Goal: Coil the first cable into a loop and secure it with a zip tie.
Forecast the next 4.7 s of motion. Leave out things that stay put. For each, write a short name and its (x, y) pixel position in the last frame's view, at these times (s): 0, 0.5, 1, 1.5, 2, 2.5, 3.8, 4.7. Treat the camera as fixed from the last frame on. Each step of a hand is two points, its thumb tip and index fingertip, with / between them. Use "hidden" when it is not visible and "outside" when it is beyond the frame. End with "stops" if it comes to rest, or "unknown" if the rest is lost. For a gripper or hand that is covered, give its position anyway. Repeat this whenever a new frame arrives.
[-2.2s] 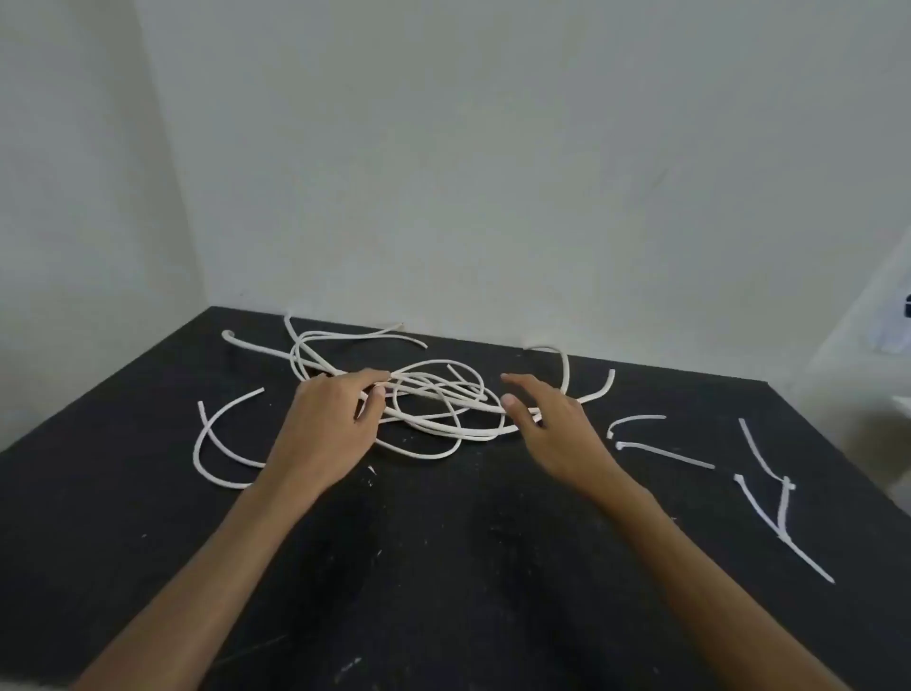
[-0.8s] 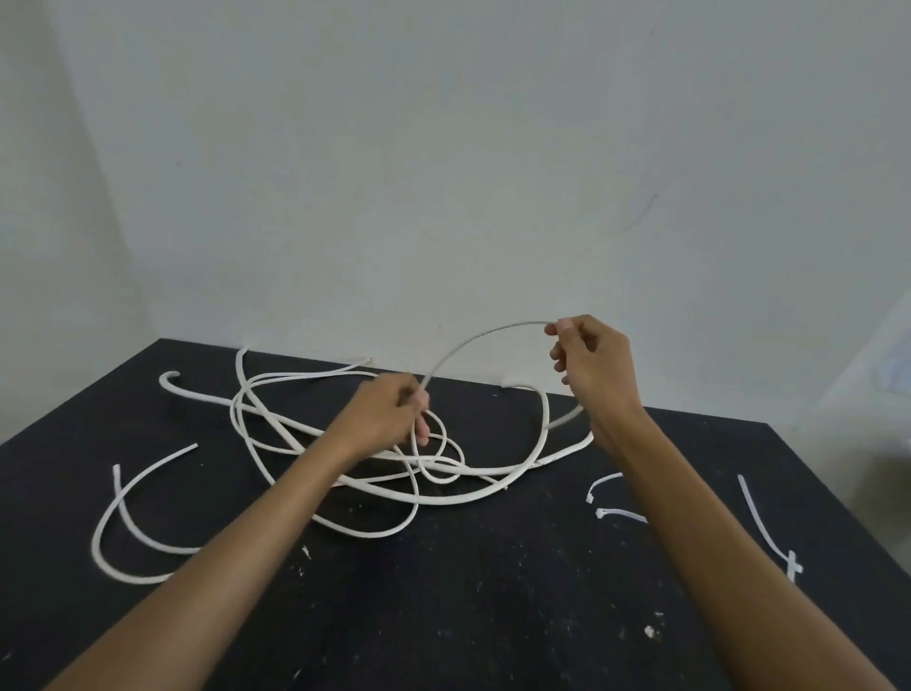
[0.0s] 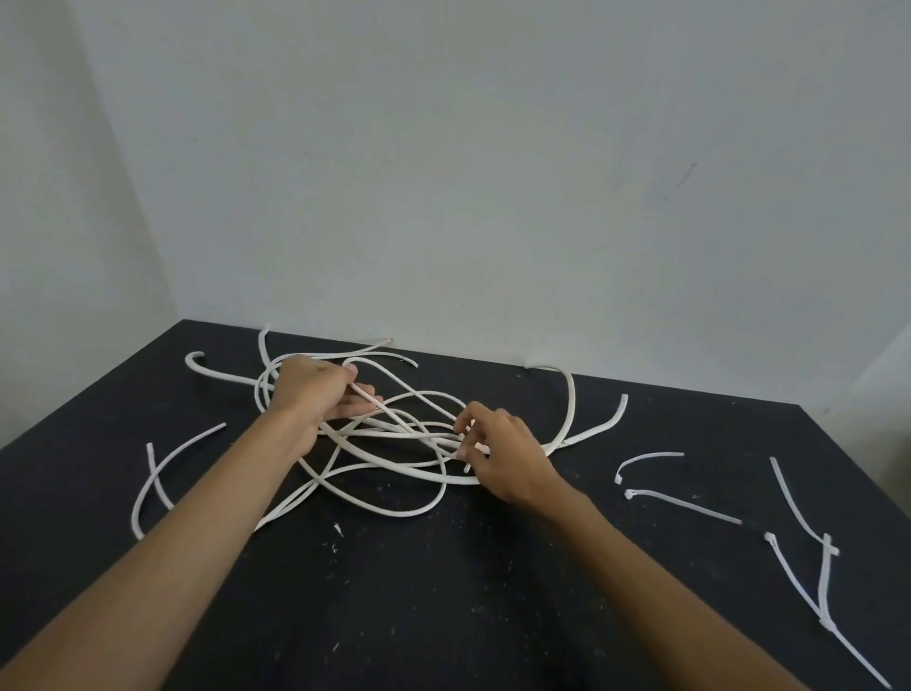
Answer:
thin white cable: (406, 417) (408, 407) (461, 310) (436, 261) (428, 283) (474, 299) (423, 336) (422, 275)
tangle of white cables: (384, 445) (384, 445) (384, 445) (421, 448) (433, 472) (427, 456) (423, 462) (435, 468)
left hand: (354, 377)/(358, 384) (358, 365)/(349, 347) (433, 296)/(443, 326) (350, 285)/(369, 305) (339, 328)/(361, 335) (465, 337)/(478, 358) (399, 304)/(409, 288) (340, 254)/(360, 267)
right hand: (463, 453)/(460, 436) (452, 428)/(456, 430) (489, 299)/(478, 327) (517, 255)/(507, 275) (507, 363)/(497, 373) (494, 258)/(484, 270) (459, 390)/(448, 398) (499, 328)/(485, 346)

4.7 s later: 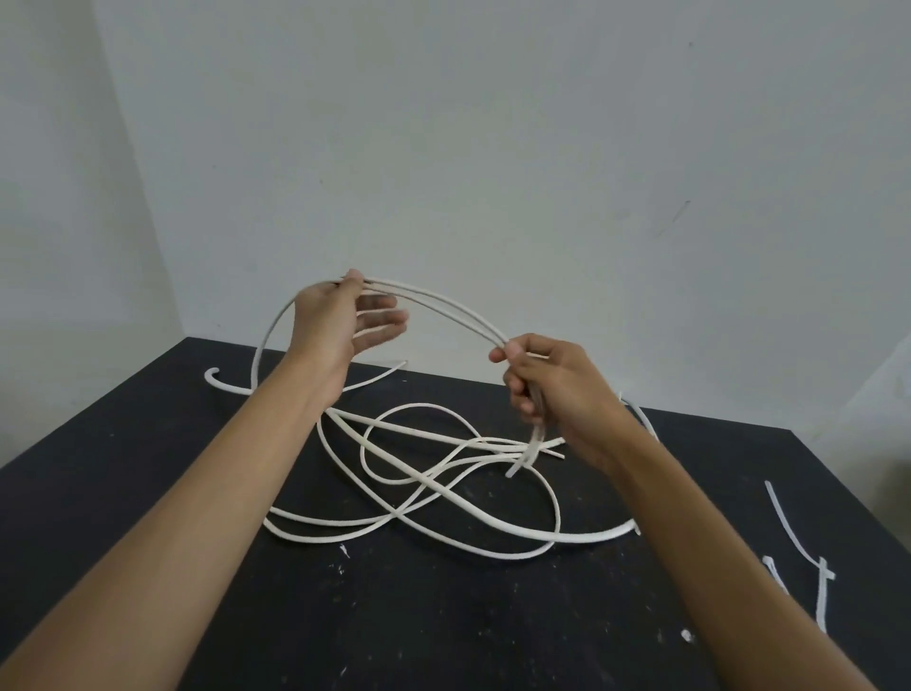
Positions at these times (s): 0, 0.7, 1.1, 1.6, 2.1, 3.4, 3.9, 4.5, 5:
thin white cable: (434, 301) (584, 342) (598, 376) (583, 394) (603, 440) (654, 407) (634, 448) (625, 459) (627, 469)
left hand: (356, 279)/(374, 292) (558, 357)/(553, 359) (523, 399)/(523, 401) (493, 393)/(502, 395) (580, 418)/(592, 435) (497, 398)/(508, 403) (580, 446)/(579, 470) (589, 416)/(573, 438) (568, 406)/(555, 408)
right hand: (508, 353)/(494, 370) (666, 345)/(643, 366) (755, 383)/(731, 389) (745, 423)/(726, 426) (638, 413)/(609, 424) (740, 390)/(719, 411) (668, 392)/(651, 420) (634, 405)/(613, 439) (651, 415)/(666, 455)

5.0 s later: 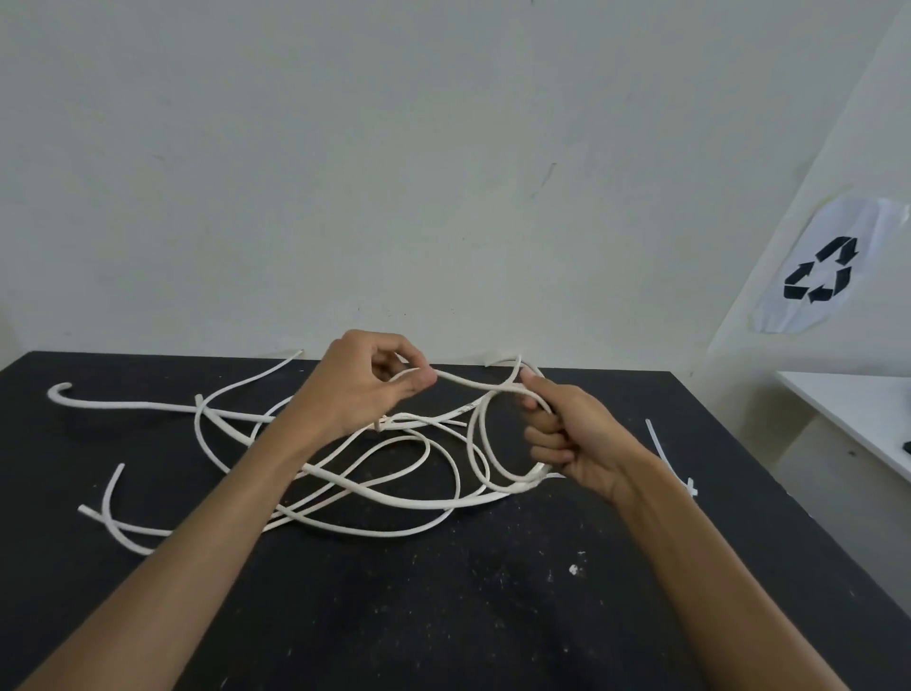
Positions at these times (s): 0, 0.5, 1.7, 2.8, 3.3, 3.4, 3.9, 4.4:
thin white cable: (498, 427) (484, 443) (473, 412) (522, 374) (504, 397) (507, 402) (520, 408) (520, 409)
left hand: (437, 374)/(425, 377) (457, 362)/(449, 372) (447, 355)/(464, 370) (363, 330)/(352, 345) (373, 445)/(384, 463) (379, 463)/(383, 484) (362, 404)/(375, 411) (353, 350)/(355, 342)
right hand: (521, 372)/(533, 408) (486, 380)/(499, 428) (513, 355)/(503, 387) (568, 338)/(556, 364) (529, 358)/(518, 390) (528, 363)/(517, 395) (555, 369)/(558, 390) (560, 373)/(566, 397)

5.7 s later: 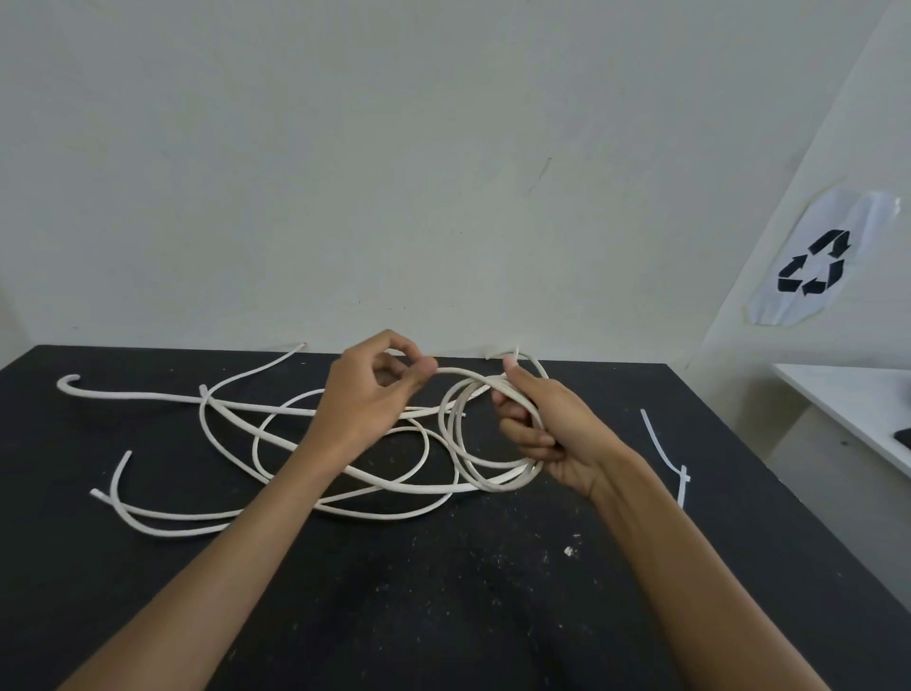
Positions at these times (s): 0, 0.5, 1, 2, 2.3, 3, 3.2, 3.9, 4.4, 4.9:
thin white cable: (487, 430) (488, 428) (485, 428) (505, 460) (533, 478) (549, 489) (543, 487) (528, 473) (526, 481) (526, 467)
white zip tie: (682, 489) (682, 489) (682, 489) (682, 489) (665, 485) (634, 478) (634, 469) (578, 425) (553, 436) (559, 428)
white zip tie: hidden hidden (682, 530) (682, 530) (682, 530) (661, 534) (651, 522) stops
left hand: (437, 364)/(423, 366) (465, 355)/(470, 372) (465, 373)/(477, 384) (498, 393)/(491, 412) (536, 413)/(526, 428) (553, 422)/(545, 438) (550, 423)/(539, 438) (524, 407)/(517, 427) (519, 418)/(531, 423) (511, 405)/(500, 443)
right hand: (506, 358)/(497, 403) (509, 352)/(518, 409) (526, 361)/(512, 402) (549, 424)/(527, 450) (662, 462)/(648, 462) (625, 452)/(617, 472) (625, 441)/(615, 458) (576, 415)/(573, 428) (552, 421)/(553, 431) (563, 414)/(561, 424)

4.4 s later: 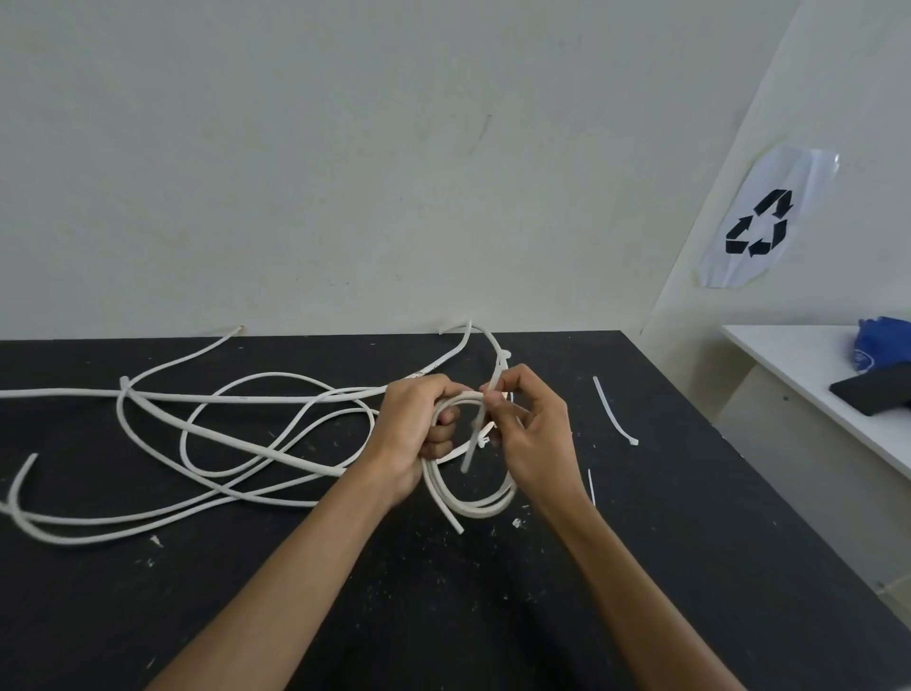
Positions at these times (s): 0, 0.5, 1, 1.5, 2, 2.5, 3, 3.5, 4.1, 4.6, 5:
thin white cable: (467, 456) (466, 442) (459, 444) (449, 446) (470, 470) (468, 467) (456, 458) (450, 457) (448, 464) (463, 474) (480, 487)
white zip tie: (484, 409) (490, 400) (493, 410) (510, 396) (486, 411) (478, 401) (473, 389) (471, 385) (476, 392) (473, 411) (466, 414)
left hand: (458, 392)/(471, 396) (450, 380)/(437, 419) (430, 378)/(438, 411) (424, 379)/(430, 408) (469, 393)/(467, 416) (467, 392)/(460, 379) (456, 390)/(464, 373) (455, 390)/(466, 374) (451, 394)/(467, 383) (461, 397)/(476, 390) (469, 393)/(483, 400)
right hand: (492, 393)/(493, 404) (503, 385)/(501, 396) (510, 388)/(498, 400) (529, 383)/(517, 393) (495, 397)/(496, 409) (488, 398)/(485, 409) (493, 382)/(493, 356) (490, 380)/(485, 352) (488, 384)/(490, 378) (487, 379)/(488, 389) (472, 383)/(475, 388)

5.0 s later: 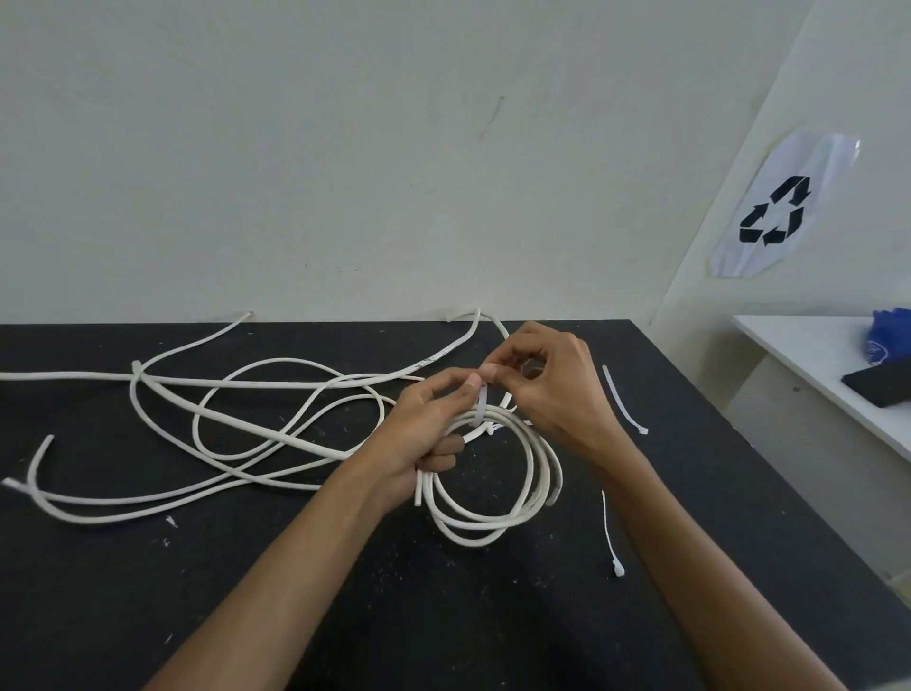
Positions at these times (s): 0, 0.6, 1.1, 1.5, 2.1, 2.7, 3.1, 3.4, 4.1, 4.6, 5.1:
thin white cable: (491, 473) (488, 469) (479, 460) (452, 408) (424, 382) (416, 375) (417, 361) (414, 366) (430, 373) (440, 379) (439, 386)
white zip tie: (481, 399) (483, 392) (484, 372) (428, 340) (357, 341) (333, 373) (333, 363) (326, 359) (342, 341) (352, 359) (352, 379)
left hand: (481, 379)/(494, 386) (478, 373)/(481, 383) (472, 379)/(482, 392) (426, 331)/(440, 339) (365, 349)/(374, 349) (375, 391)/(370, 383) (378, 384)/(371, 377) (370, 378)/(366, 372) (377, 363)/(374, 359) (386, 353)/(395, 381) (392, 376)/(401, 382)
right hand: (484, 369)/(487, 374) (485, 361)/(485, 365) (495, 342)/(499, 349) (474, 376)/(466, 377) (485, 396)/(480, 381) (459, 395)/(456, 374) (428, 410)/(442, 370) (440, 419)/(447, 377) (475, 415)/(475, 379) (499, 368)/(486, 355) (504, 360)/(482, 355)

